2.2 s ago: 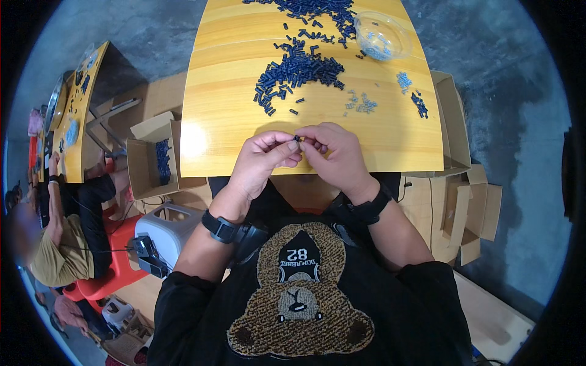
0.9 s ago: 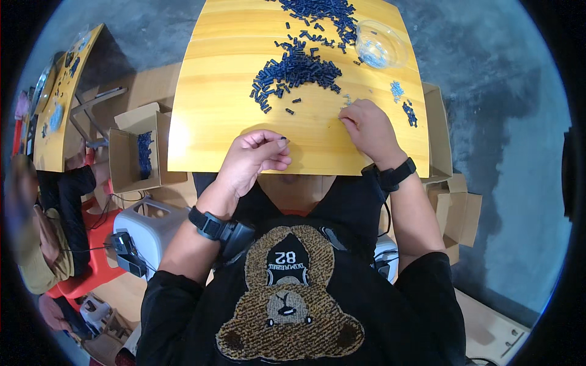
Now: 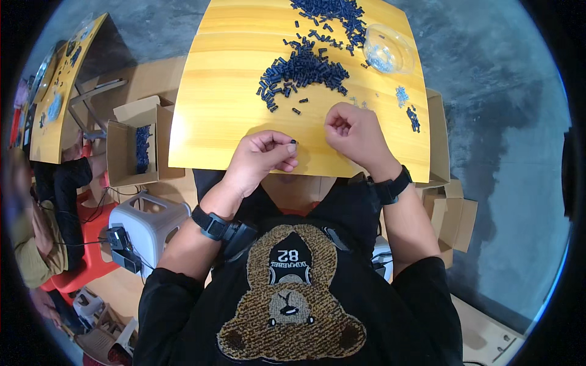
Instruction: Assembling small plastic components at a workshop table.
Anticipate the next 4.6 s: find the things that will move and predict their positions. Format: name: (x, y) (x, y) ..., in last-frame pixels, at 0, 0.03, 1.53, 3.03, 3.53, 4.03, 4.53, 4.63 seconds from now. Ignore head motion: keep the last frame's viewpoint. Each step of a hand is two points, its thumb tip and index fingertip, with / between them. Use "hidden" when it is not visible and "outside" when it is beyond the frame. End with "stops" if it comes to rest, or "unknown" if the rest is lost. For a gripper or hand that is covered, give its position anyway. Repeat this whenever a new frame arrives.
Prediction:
small dark plastic insert: (303, 101) (303, 101) (303, 101) (303, 101) (303, 101) (303, 101) (306, 107) (301, 123)
left hand: (290, 147)/(292, 144) (290, 147)/(293, 144) (291, 154)/(296, 147) (284, 139)/(290, 139) (281, 137)/(287, 135) (286, 140)/(289, 139) stops
right hand: (332, 128)/(334, 127) (328, 129)/(330, 129) (305, 144)/(297, 138) (295, 149)/(294, 138) (313, 133)/(312, 120) (315, 98)/(312, 96) (314, 111)/(314, 109) (311, 127)/(311, 125)

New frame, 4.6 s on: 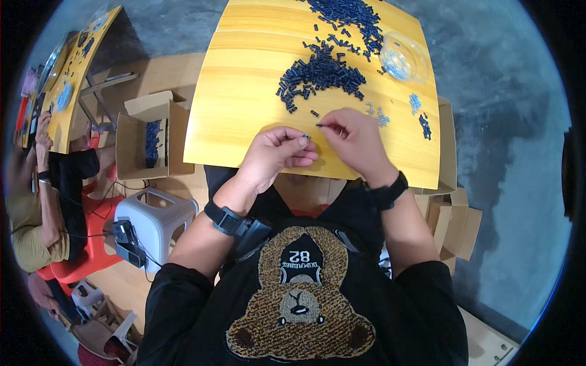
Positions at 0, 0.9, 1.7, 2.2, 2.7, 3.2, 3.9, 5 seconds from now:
dark blue plastic housing: (306, 137) (312, 147) (318, 148) (320, 150) (322, 152) (322, 151) hidden (316, 152)
small dark plastic insert: (320, 125) (322, 152) (324, 151) (332, 149) (330, 151) (330, 152) (331, 153) (321, 152)
left hand: (304, 141)/(308, 141) (311, 150)/(311, 149) (317, 152)/(318, 151) stops
right hand: (329, 129)/(329, 127) (325, 156)/(326, 151) (329, 151)/(325, 153) (338, 147)/(334, 142) (335, 150)/(332, 145) (336, 151)/(334, 145) (336, 152)/(335, 146) (325, 150)/(322, 147)

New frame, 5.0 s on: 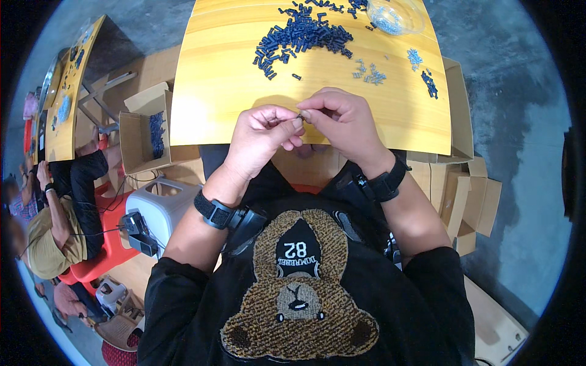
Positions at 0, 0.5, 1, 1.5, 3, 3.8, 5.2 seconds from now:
dark blue plastic housing: (299, 117) (300, 114) (302, 113) (303, 126) (305, 144) hidden hidden
left hand: (297, 121)/(301, 121) (298, 115)/(300, 117) (297, 116)/(301, 119) (299, 124)/(303, 127) (302, 144)/(308, 148) (303, 146)/(308, 146) (147, 131)/(152, 129)
right hand: (307, 114)/(305, 110) (308, 116)/(303, 108) (304, 129)/(309, 111) (304, 139)/(315, 129) (310, 157)/(320, 156) (312, 160)/(321, 157) (325, 142)/(330, 141)

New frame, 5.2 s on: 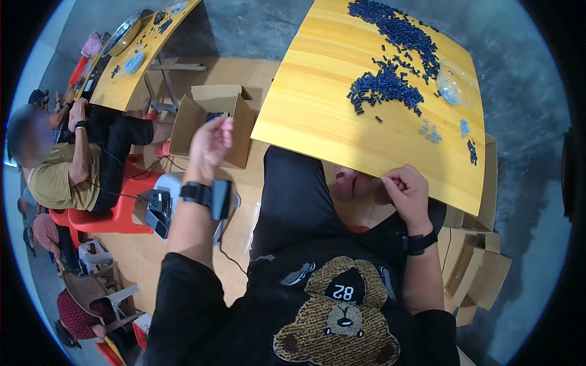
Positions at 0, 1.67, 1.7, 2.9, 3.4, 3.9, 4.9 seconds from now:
dark blue plastic housing: hidden hidden hidden hidden (362, 140) (363, 164) (365, 185)
left hand: (220, 118)/(226, 118) (333, 127)/(340, 126) (333, 127)/(340, 126) (340, 134)/(345, 132) (350, 142)/(354, 139) (358, 161)/(361, 160) (353, 172)/(361, 181)
right hand: (386, 181)/(390, 181) (387, 165)/(387, 166) (388, 159)/(388, 159) (375, 108)/(381, 104) (363, 147)/(372, 140) (367, 171)/(370, 163) (368, 198)/(372, 184)

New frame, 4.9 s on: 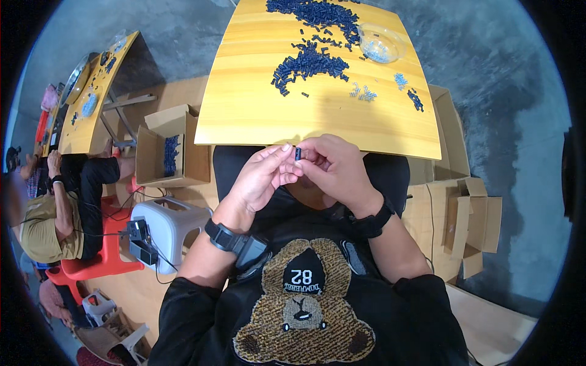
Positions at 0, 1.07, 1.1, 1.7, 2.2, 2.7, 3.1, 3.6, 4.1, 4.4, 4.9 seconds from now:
dark blue plastic housing: (298, 154) (306, 108) (306, 107) (299, 115) (296, 115) (294, 112) (295, 112) (297, 112) (303, 114) (308, 119) (313, 124)
left hand: (286, 146)/(297, 154) (298, 110)/(302, 112) (299, 109)/(304, 111) (296, 116)/(298, 116) (292, 114)/(294, 115) (290, 111)/(293, 112) (290, 111)/(293, 112) (292, 112)/(295, 112) (298, 116)/(302, 114) (303, 121)/(305, 120) (310, 128)/(312, 127)
right hand: (304, 166)/(305, 152) (362, 100)/(363, 101) (361, 99)/(362, 100) (360, 113)/(359, 112) (358, 113)/(358, 111) (387, 92)/(389, 92) (383, 85)/(383, 85) (381, 87)/(383, 88) (344, 99)/(345, 97) (320, 111)/(319, 109) (323, 119)/(319, 117)

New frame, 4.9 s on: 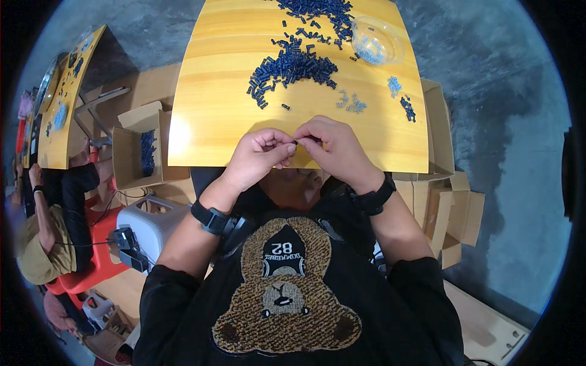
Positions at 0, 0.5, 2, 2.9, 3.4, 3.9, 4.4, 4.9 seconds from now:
dark blue plastic housing: (295, 143) (293, 148) (289, 131) (282, 135) stops
left hand: (291, 148)/(294, 145) (291, 152)/(293, 147) (282, 132)/(287, 132) (271, 129)/(283, 132) (279, 133)/(285, 134) stops
right hand: (305, 142)/(301, 138) (301, 149)/(299, 148) (291, 143)/(290, 125) (284, 144)/(285, 127) (286, 141)/(285, 127) (285, 141)/(284, 128) (291, 109)/(293, 103) (298, 111)/(298, 110)

